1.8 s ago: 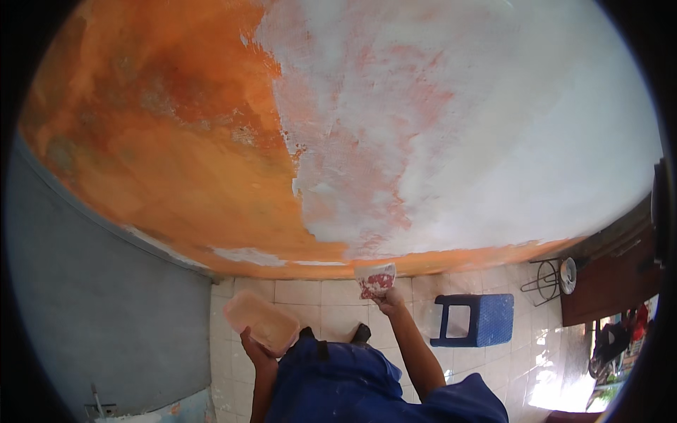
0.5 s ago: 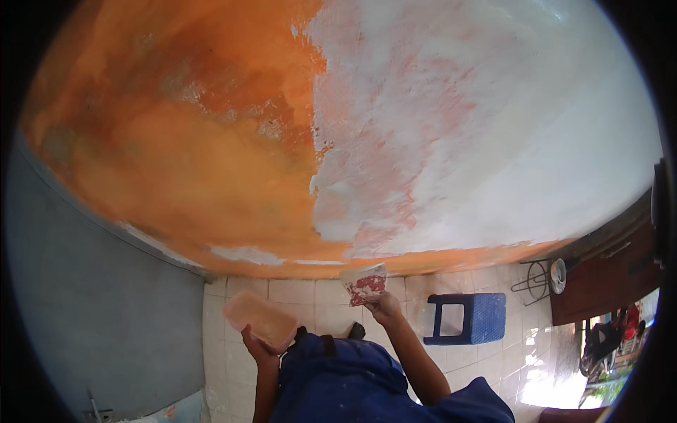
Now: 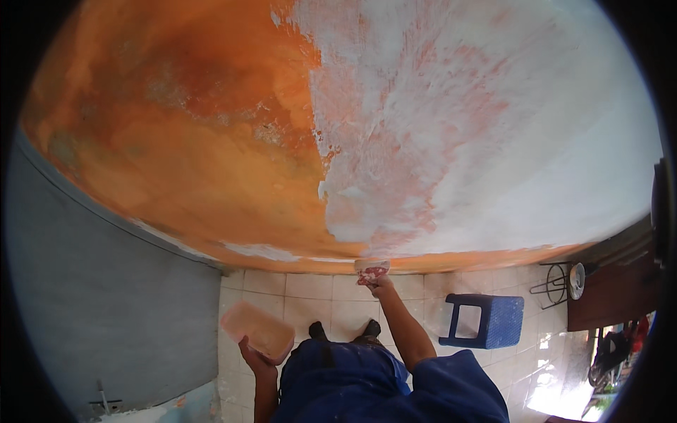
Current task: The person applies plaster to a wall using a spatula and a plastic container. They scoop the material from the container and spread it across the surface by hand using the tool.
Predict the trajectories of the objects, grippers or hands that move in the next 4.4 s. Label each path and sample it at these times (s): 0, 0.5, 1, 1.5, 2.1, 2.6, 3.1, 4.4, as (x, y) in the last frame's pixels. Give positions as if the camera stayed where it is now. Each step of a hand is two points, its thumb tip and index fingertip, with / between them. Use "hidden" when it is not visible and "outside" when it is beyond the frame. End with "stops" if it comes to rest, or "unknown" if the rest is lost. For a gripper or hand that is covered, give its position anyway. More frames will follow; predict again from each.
red plaster spatula: (371, 272) (374, 269) (385, 260) (414, 241) (525, 223) (602, 65) (544, 22) (582, 24)
pink plastic container: (258, 331) (262, 324) (270, 320) (268, 316) (275, 309) (277, 310) (287, 306) (288, 305)
left hand: (244, 337)/(249, 325) (249, 330)/(254, 317) (255, 324)/(264, 312) (255, 321)/(261, 310) (259, 314)/(267, 298) (261, 317)/(274, 297) (268, 312)/(285, 294) (269, 312)/(283, 292)
right hand: (365, 276)/(366, 269) (370, 271)/(369, 266) (383, 268)/(385, 254) (411, 267)/(412, 253) (512, 262)/(517, 245) (602, 138)/(624, 100) (533, 87)/(543, 41) (563, 103)/(583, 42)

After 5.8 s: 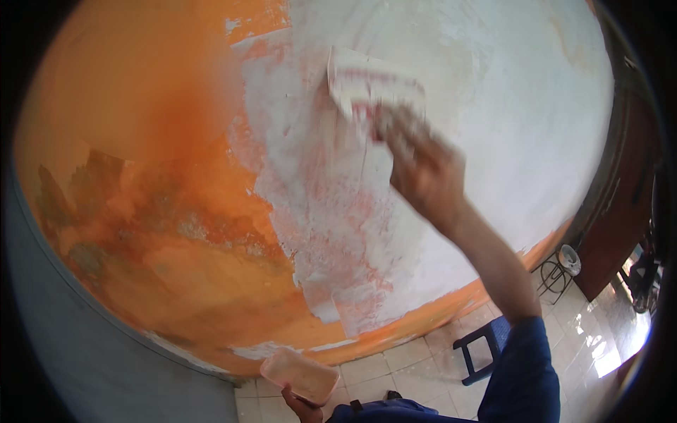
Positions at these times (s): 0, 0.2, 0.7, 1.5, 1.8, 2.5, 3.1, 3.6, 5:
red plaster spatula: (373, 95) (365, 237) (382, 33) (378, 166) (385, 185) (414, 189) (404, 227) (381, 70) (360, 10)
left hand: (287, 385)/(296, 367) (287, 389)/(296, 377) (286, 383)/(294, 372) (284, 387)/(292, 375) (279, 388)/(285, 376) (284, 384)/(291, 373) (292, 382)/(299, 369) stops
right hand: (398, 148)/(385, 128) (389, 270)/(375, 259) (427, 69)/(402, 48) (410, 200)/(395, 195) (414, 207)/(405, 202) (437, 207)/(426, 199) (436, 242)/(426, 233) (423, 115)/(397, 91) (400, 57)/(370, 22)

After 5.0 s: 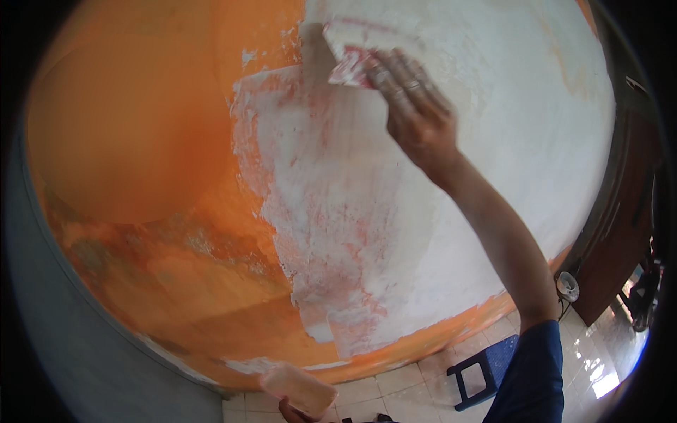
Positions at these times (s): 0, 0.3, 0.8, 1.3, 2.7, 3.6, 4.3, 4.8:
red plaster spatula: (366, 51) (350, 177) (443, 66) (376, 267) (348, 7) (296, 112) (316, 60) (323, 264)
right hand: (401, 96)/(374, 63) (371, 224)/(350, 201) (466, 87)/(463, 69) (396, 289)/(391, 282) (389, 36)/(372, 22) (314, 175)/(298, 143) (378, 97)/(349, 61) (352, 294)/(340, 279)

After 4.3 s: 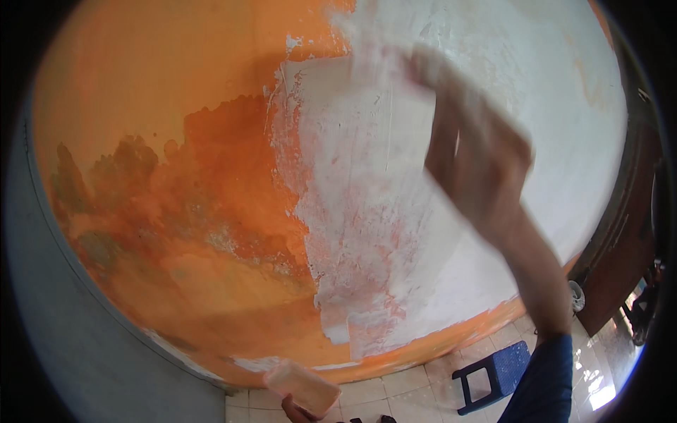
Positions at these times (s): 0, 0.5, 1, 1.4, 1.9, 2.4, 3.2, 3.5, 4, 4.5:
red plaster spatula: (377, 51) (357, 265) (316, 74) (322, 289) (305, 166) (306, 38) (365, 17) (353, 235) (407, 95) (394, 162)
right hand: (439, 98)/(416, 57) (384, 298)/(374, 283) (360, 124)/(325, 90) (345, 322)/(331, 305) (357, 149)/(355, 144) outside (412, 66)/(411, 47) (376, 261)/(376, 247) (434, 153)/(412, 129) (441, 198)/(417, 181)

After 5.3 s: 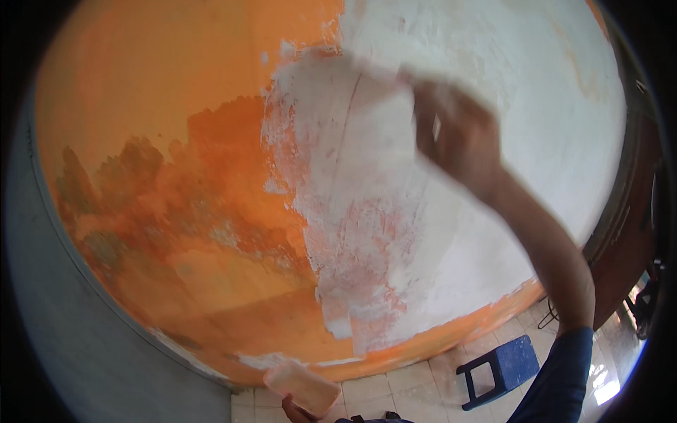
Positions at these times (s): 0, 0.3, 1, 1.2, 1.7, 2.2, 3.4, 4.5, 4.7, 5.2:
red plaster spatula: (383, 78) (353, 146) (374, 78) (355, 145) (374, 144) (352, 291) (402, 113) (406, 66) outside (332, 220)
pink plastic container: (303, 387) (303, 386) (303, 386) (302, 386) (298, 388) (300, 387) (296, 383) (290, 383) (293, 379) (302, 373)
right hand: (421, 114)/(401, 89) (400, 180)/(378, 164) (400, 131)/(386, 95) (377, 198)/(358, 165) (421, 198)/(405, 161) (381, 307)/(369, 290) (434, 169)/(418, 139) (436, 91)/(420, 69) outside (385, 211)/(373, 188)

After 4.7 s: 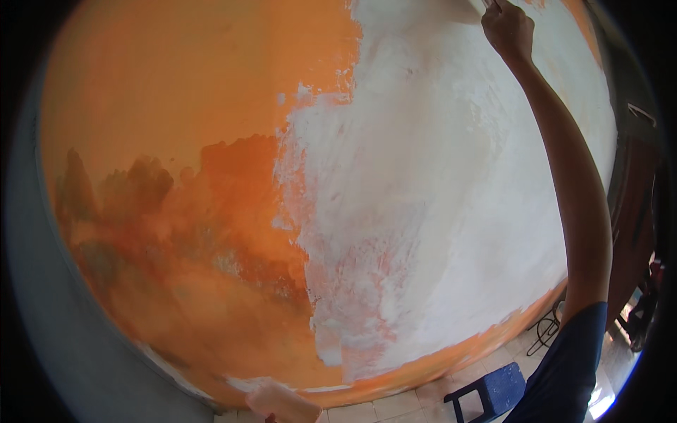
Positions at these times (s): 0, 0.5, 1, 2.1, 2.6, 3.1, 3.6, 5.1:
red plaster spatula: (487, 5) (336, 257) (338, 147) (439, 181) (340, 315) (447, 140) (404, 186) (310, 335)
pink plastic container: (284, 403) (293, 397) (278, 406) (271, 415) (277, 411) (284, 411) (275, 413) (273, 407)
left hand: (273, 413)/(281, 402) (267, 414)/(274, 401) (267, 416)/(274, 406) (259, 422)/(264, 412) (266, 416)/(272, 407) (271, 415)/(275, 408) (263, 419)/(269, 410) (260, 411)/(269, 403)
right hand: (492, 11)/(487, 1) (384, 250)/(375, 229) (383, 200)/(373, 182) (453, 207)/(452, 187) (370, 332)/(362, 315) (459, 192)/(457, 171) (424, 216)/(421, 199) (332, 357)/(322, 341)

